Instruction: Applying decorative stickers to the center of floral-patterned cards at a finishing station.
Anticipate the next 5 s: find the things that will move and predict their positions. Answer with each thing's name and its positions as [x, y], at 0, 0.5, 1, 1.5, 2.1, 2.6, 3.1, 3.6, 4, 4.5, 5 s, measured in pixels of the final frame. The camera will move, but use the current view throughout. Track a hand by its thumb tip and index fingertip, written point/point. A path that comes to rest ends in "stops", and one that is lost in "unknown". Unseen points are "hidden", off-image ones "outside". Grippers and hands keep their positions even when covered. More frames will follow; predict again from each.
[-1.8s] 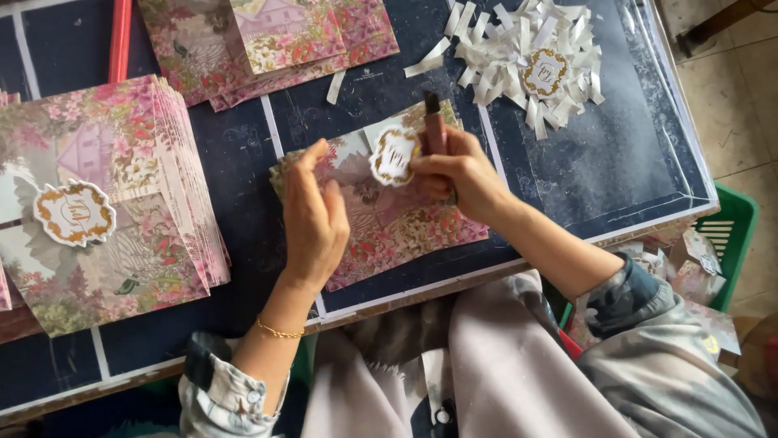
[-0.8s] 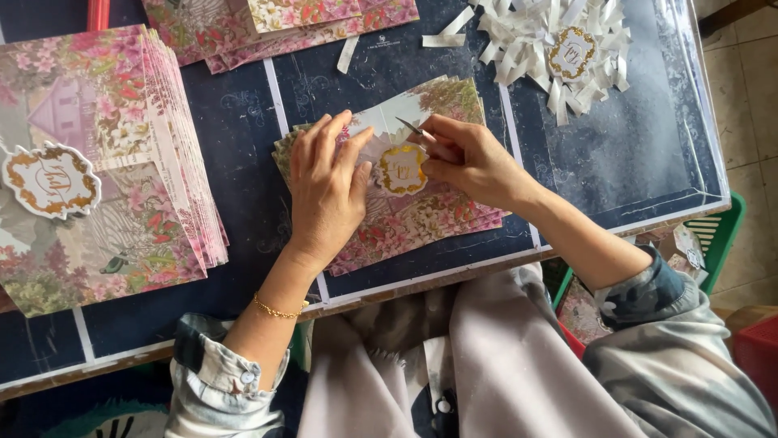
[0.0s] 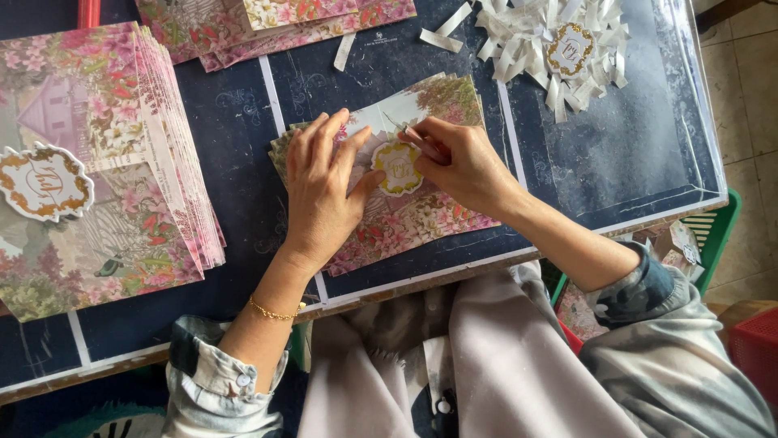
pink utility knife: [422, 142] [405, 140] [400, 196] [400, 199] [490, 251] [444, 181] outside outside [424, 47] [544, 11] [403, 135]
white and gold monogram sticker: hidden hidden hidden hidden hidden hidden hidden outside [385, 88] [396, 93] [397, 116]
floral gatefold card: [243, 12] [243, 12] outside outside [401, 186] [381, 188] [395, 180] stops
left hand: [385, 171]/[368, 133] [382, 174]/[369, 136] [282, 43]/outside outside [411, 204]/[403, 164] [344, 129]/[338, 94] [416, 141]/[418, 95] [400, 120]/[399, 93] [376, 102]/[378, 123] [383, 111]/[388, 138] [377, 109]/[392, 139]
right hand: [425, 162]/[413, 146] [419, 166]/[408, 155] [403, 200]/[393, 170] [405, 203]/[398, 171] [509, 254]/[503, 247] [458, 190]/[439, 161] outside outside [404, 71]/[402, 40] [526, 35]/outside [421, 122]/[427, 126]

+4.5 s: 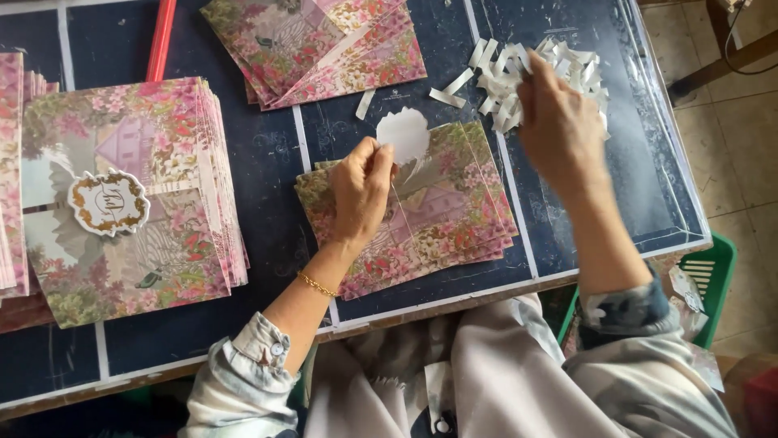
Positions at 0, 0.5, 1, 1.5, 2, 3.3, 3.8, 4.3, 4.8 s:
pink utility knife: [525, 73] [408, 170] [423, 168] [427, 179] [414, 184] [457, 229] [453, 199] [448, 169] [443, 138]
white and gold monogram sticker: [402, 135] [402, 154] [401, 203] [399, 203] [398, 205] hidden hidden hidden hidden
white and gold monogram sticker: hidden hidden hidden hidden hidden hidden hidden outside [400, 122]
floral gatefold card: [298, 32] [298, 32] [298, 32] [298, 32] [298, 32] [399, 201] [397, 209] stops
left hand: [390, 149]/[394, 172] [386, 147]/[398, 173] [362, 137]/[372, 124] [362, 141]/[370, 122] [364, 139]/[367, 115] [391, 261]/[399, 223] [435, 180]/[410, 191] [425, 162]/[407, 180] [390, 131]/[392, 150]
right hand: [512, 91]/[516, 54] [424, 160]/[429, 163] [415, 197]/[451, 184] [416, 196]/[444, 188] [416, 195]/[422, 186] [466, 227]/[452, 208] unknown

